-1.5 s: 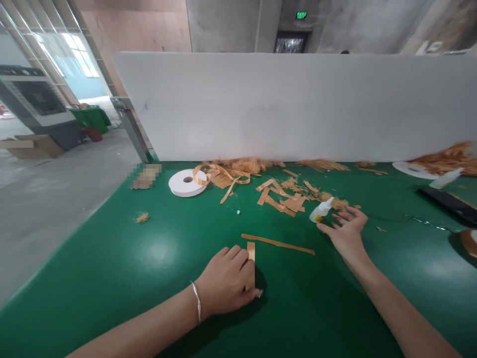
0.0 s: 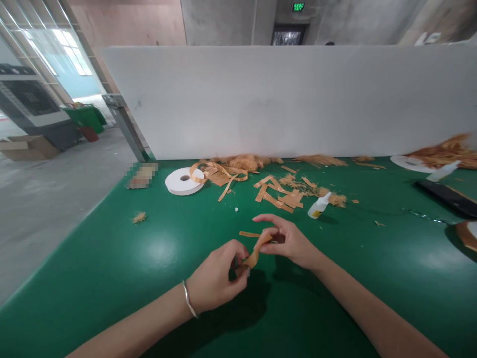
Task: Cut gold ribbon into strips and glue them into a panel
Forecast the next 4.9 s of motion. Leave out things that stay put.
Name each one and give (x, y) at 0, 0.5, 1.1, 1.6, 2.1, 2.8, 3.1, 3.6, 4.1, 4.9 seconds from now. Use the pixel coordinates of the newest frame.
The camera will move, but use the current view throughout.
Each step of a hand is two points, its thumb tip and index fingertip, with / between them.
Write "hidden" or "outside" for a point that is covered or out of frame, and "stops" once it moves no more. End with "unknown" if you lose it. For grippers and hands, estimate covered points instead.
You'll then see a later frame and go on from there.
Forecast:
short gold ribbon strip: (257, 250) (257, 265) (245, 256) (242, 258) (244, 252) stops
left hand: (244, 269)/(243, 263) (260, 286)/(249, 277) (247, 263)/(251, 264) (245, 260)/(248, 258) (242, 267)/(245, 265) (248, 269)/(245, 245) (249, 269)/(245, 244) (248, 269)/(245, 245) (248, 269)/(245, 247) (253, 259)/(245, 233)
right hand: (259, 249)/(251, 225) (259, 248)/(256, 251) (249, 240)/(246, 236) (244, 235)/(247, 239) (241, 231)/(246, 234) (241, 232)/(245, 233) (241, 232)/(245, 234) (250, 218)/(254, 218) (261, 235)/(256, 229) (258, 234)/(253, 238)

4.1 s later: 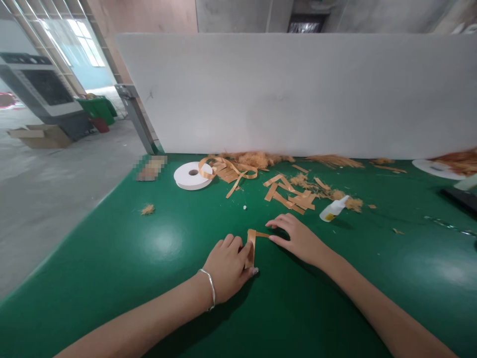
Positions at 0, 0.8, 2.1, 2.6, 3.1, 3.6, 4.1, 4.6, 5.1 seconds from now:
left hand: (257, 269)/(253, 246) (262, 259)/(254, 231) (262, 259)/(254, 233) (262, 259)/(254, 232) (261, 257)/(253, 233) (261, 257)/(255, 232) (261, 257)/(256, 233) (261, 256)/(254, 232) (260, 255)/(254, 228)
right hand: (271, 235)/(266, 228) (268, 233)/(262, 237) (266, 239)/(260, 239) (265, 239)/(260, 240) (265, 239)/(261, 240) (265, 240)/(261, 241) (265, 240)/(262, 243) (275, 201)/(269, 201) (274, 196)/(273, 195)

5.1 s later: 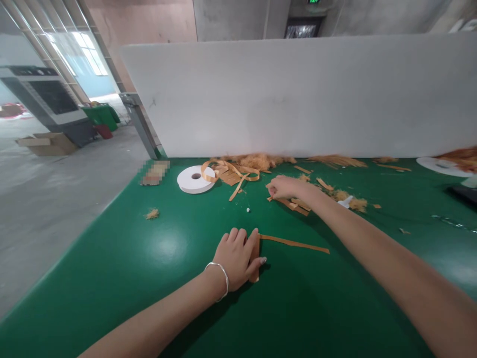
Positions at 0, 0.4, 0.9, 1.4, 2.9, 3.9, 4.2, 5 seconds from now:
short gold ribbon strip: (271, 195) (274, 211) (269, 244) (276, 237) (264, 254) (262, 254) stops
left hand: (264, 257)/(258, 230) (253, 239)/(250, 225) (267, 242)/(248, 237) (270, 254)/(248, 242) (271, 285)/(267, 265) (270, 285)/(265, 268) (267, 277)/(266, 256) (262, 272)/(264, 253)
right hand: (276, 197)/(276, 197) (276, 194)/(276, 186) (272, 227)/(272, 227) (279, 220)/(279, 222) (263, 231)/(259, 226) stops

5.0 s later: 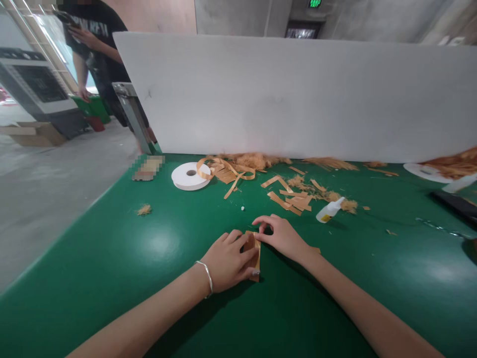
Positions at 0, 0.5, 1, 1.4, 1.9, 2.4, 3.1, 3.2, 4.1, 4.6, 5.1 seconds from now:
left hand: (255, 271)/(257, 252) (257, 272)/(257, 253) (258, 272)/(257, 253) (258, 273)/(257, 253) (258, 273)/(257, 253) (256, 271)/(258, 250) (255, 266)/(252, 249) (254, 266)/(251, 249) (255, 268)/(252, 245) (253, 268)/(250, 252) (253, 268)/(247, 251)
right hand: (256, 233)/(252, 227) (258, 230)/(255, 224) (266, 241)/(256, 235) (264, 242)/(254, 235) (265, 242)/(257, 238) (263, 243)/(255, 236) (268, 252)/(258, 245) (267, 255)/(257, 244) (263, 257)/(253, 242) stops

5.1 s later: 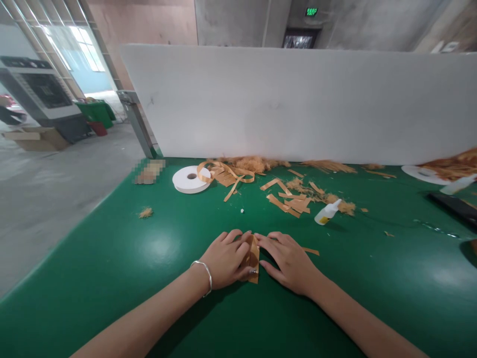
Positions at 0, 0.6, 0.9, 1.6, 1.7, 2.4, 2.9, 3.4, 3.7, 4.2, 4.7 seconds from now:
short gold ribbon strip: (268, 185) (268, 185) (268, 185) (268, 185) (268, 185) (268, 185) (266, 173) (257, 159) (259, 186) (273, 229) (278, 265)
right hand: (263, 259)/(255, 241) (263, 260)/(254, 245) (267, 253)/(259, 241) (293, 207)/(292, 203) (291, 199)/(290, 194) (261, 178)/(260, 174) (261, 166)/(261, 162) (270, 163)/(277, 162) (269, 202)/(274, 196) (282, 212)/(279, 209) (274, 238)/(275, 233)

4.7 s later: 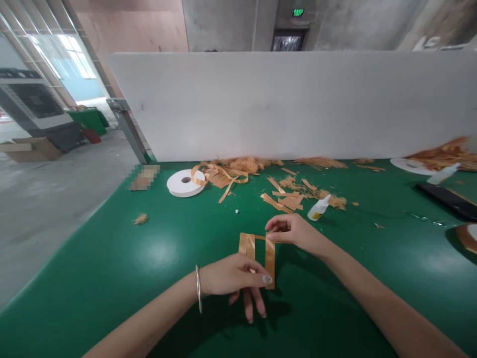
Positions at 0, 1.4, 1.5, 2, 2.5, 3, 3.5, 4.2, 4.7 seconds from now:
short gold ribbon strip: (270, 263) (259, 260) stops
left hand: (274, 279)/(273, 292) (262, 282)/(253, 270) (262, 283)/(254, 269) (264, 285)/(256, 265) (264, 284)/(261, 258) (265, 284)/(261, 255) (266, 284)/(261, 256) (266, 284)/(262, 254) (267, 282)/(259, 251)
right hand: (266, 237)/(268, 232) (259, 234)/(256, 231) (259, 235)/(256, 232) (259, 234)/(257, 230) (259, 234)/(257, 230) (259, 234)/(256, 231) (260, 228)/(260, 227) (263, 248)/(257, 236) (263, 247)/(258, 237)

